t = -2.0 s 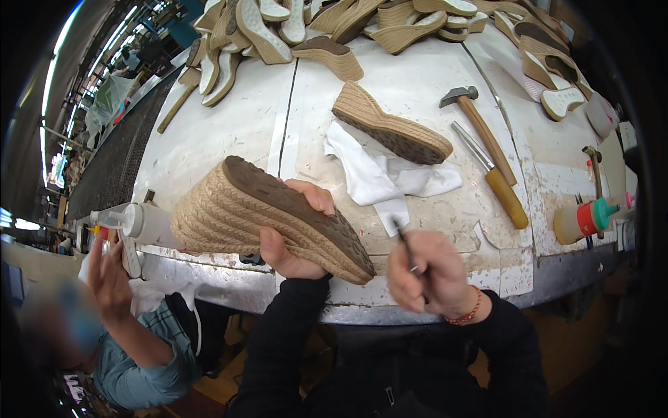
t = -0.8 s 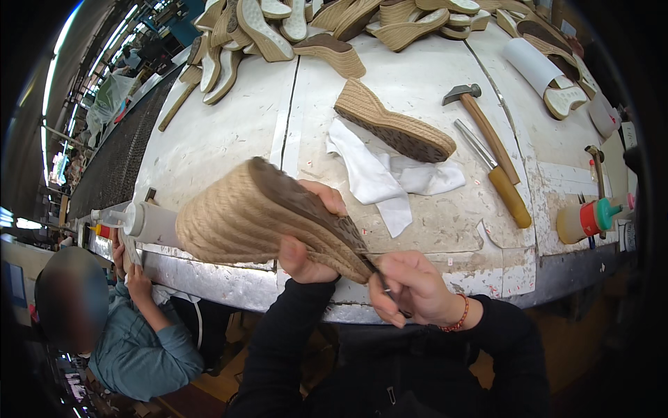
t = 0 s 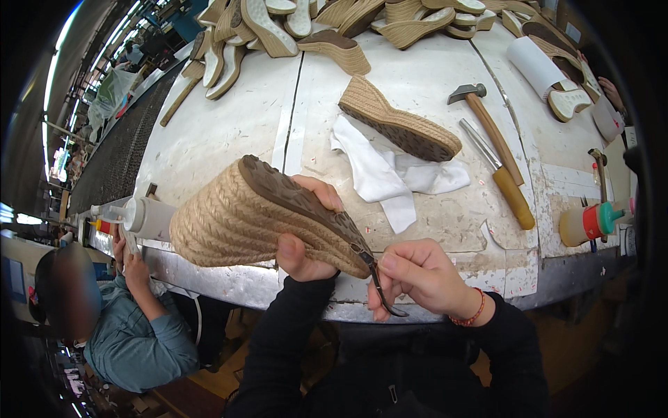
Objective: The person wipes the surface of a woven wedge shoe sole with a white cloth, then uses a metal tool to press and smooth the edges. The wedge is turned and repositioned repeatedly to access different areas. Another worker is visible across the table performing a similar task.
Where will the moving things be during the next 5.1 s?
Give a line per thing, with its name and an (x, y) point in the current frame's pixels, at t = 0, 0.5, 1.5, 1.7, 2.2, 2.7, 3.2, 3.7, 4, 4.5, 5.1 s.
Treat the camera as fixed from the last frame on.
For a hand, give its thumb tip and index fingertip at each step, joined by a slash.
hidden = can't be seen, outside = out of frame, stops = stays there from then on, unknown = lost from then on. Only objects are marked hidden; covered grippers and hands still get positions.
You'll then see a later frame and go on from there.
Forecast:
woven wedge shoe sole: (263, 219) (264, 213) (260, 222) (262, 230) (268, 211) (262, 208) (275, 205) (280, 189) (287, 185) (384, 220) (406, 248)
small metal nippers: (377, 282) (380, 276) (375, 282) (377, 278) (384, 277) (374, 281) (384, 275) (428, 211) (461, 201) (455, 190) (455, 190)
left hand: (269, 241)/(286, 164) (274, 237)/(296, 165) (273, 243)/(289, 168) (284, 249)/(292, 172) (265, 233)/(299, 171) (255, 227)/(291, 171) (273, 226)/(308, 172) (267, 195)/(307, 162) (275, 186)/(313, 167) (399, 244)/(404, 203) (349, 262)/(360, 238)
right hand: (386, 257)/(379, 288) (387, 251)/(388, 284) (384, 257)/(378, 286) (384, 254)/(383, 283) (388, 251)/(394, 286) (385, 259)/(381, 286) (391, 251)/(393, 281) (419, 221)/(422, 227) (451, 210)/(461, 205) (453, 253)/(474, 163) (497, 187)/(502, 179)

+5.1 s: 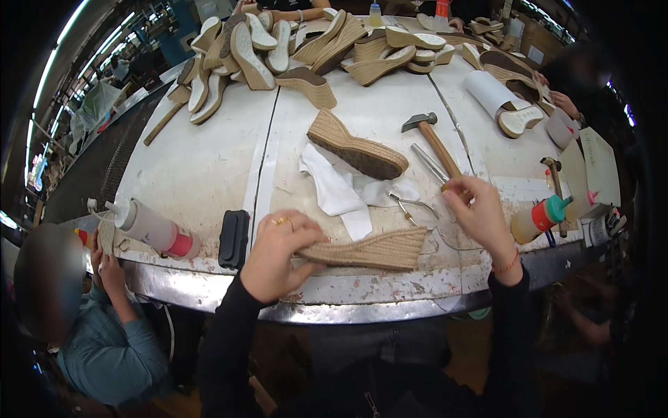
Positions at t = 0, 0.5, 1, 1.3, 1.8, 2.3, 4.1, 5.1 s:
woven wedge shoe sole: (365, 252) (361, 234) (351, 231) (351, 230) (336, 226) (336, 223) (341, 230) (342, 227)
pointed tool with steel tube handle: (430, 164) (428, 153) (386, 193) (397, 204) (390, 222) (387, 224) (397, 195) (399, 200)
left hand: (316, 267)/(324, 243) (327, 238)/(319, 198) (325, 230)/(308, 191) (325, 223)/(317, 205) (327, 231)/(320, 211) stops
right hand: (446, 197)/(450, 191) (439, 165)/(438, 155) (383, 219)/(385, 205) (365, 211)/(370, 199) (365, 229)/(369, 221) (358, 232)/(370, 225) (355, 221)/(369, 215) (356, 220)/(370, 216)

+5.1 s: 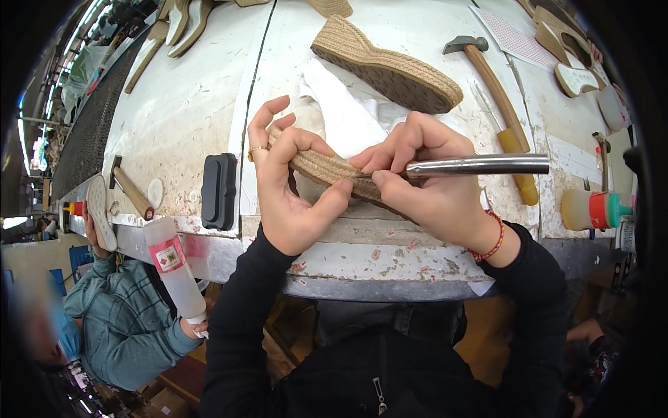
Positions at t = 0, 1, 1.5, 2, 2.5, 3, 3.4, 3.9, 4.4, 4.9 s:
pointed tool with steel tube handle: (461, 166) (449, 135) (459, 154) (457, 188) (454, 167) (457, 157) (448, 231) (456, 168) (465, 172) (466, 164)
right hand: (381, 175)/(403, 172) (373, 167)/(387, 155) (375, 173)/(396, 163) (376, 182)/(396, 180) (375, 174)/(394, 171) (376, 172)/(397, 165) (374, 187)/(396, 199) (376, 175)/(400, 175) (378, 177)/(403, 184) (380, 174)/(403, 176)

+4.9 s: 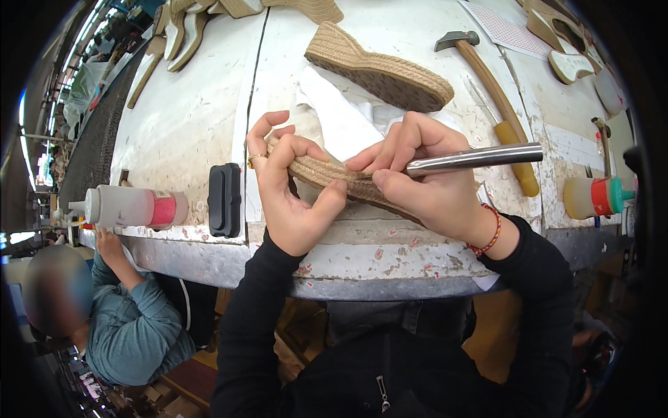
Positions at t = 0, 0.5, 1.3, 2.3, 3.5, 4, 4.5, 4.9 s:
pointed tool with steel tube handle: (459, 160) (456, 175) (454, 153) (457, 146) (458, 175) (456, 173) (462, 175) (463, 166)

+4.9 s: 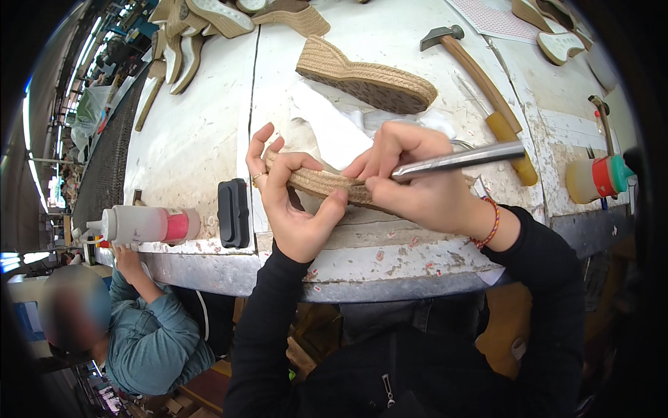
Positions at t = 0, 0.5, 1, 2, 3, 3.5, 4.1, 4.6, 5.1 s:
woven wedge shoe sole: (356, 191) (358, 191) (362, 193) (395, 189) (307, 134) (262, 152) (259, 155) stops
pointed tool with steel tube handle: (445, 163) (445, 156) (447, 147) (514, 70) (517, 86) stops
awl with yellow wooden handle: (502, 131) (502, 131) (502, 131) (502, 131) (529, 154) (377, 285) (374, 292) (373, 283) (383, 265)
left hand: (338, 192)/(320, 177) (341, 195)/(331, 172) (343, 193)/(333, 176) (367, 186)/(361, 171) (230, 121)/(302, 69) (175, 173)/(250, 88) (178, 183)/(242, 97) (180, 190)/(239, 96) (178, 199)/(226, 107)
right hand: (371, 181)/(392, 181) (377, 184)/(394, 179) (378, 173)/(393, 168) (515, 95)/(524, 92) (498, 155)/(502, 130) (386, 278)/(368, 240) (376, 277)/(367, 272) (371, 280)/(372, 272) (380, 271)/(392, 257)

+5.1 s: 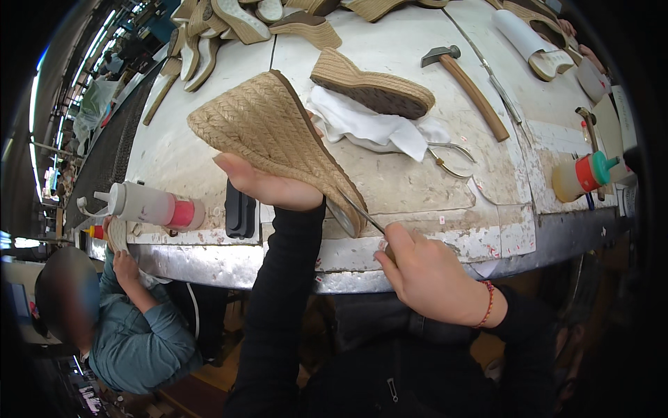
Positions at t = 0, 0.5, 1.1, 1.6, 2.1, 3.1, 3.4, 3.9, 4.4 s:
awl with yellow wooden handle: (390, 240) (393, 243) (388, 248) (392, 242) (398, 242) (385, 243) (384, 241) (390, 226) (387, 248)
left hand: (201, 170)/(254, 97) (198, 153)/(257, 89) (195, 173)/(261, 88) (199, 175)/(262, 90) (205, 182)/(249, 107) (196, 185)/(258, 94) (197, 190)/(255, 96) (204, 157)/(257, 90) (194, 156)/(270, 89)
right hand: (383, 258)/(394, 245) (387, 258)/(396, 242) (384, 249)/(381, 258) (388, 253)/(394, 248) (390, 258)/(403, 244) (381, 254)/(390, 248) (378, 251)/(392, 241) (383, 247)/(401, 234) (380, 262)/(378, 240)

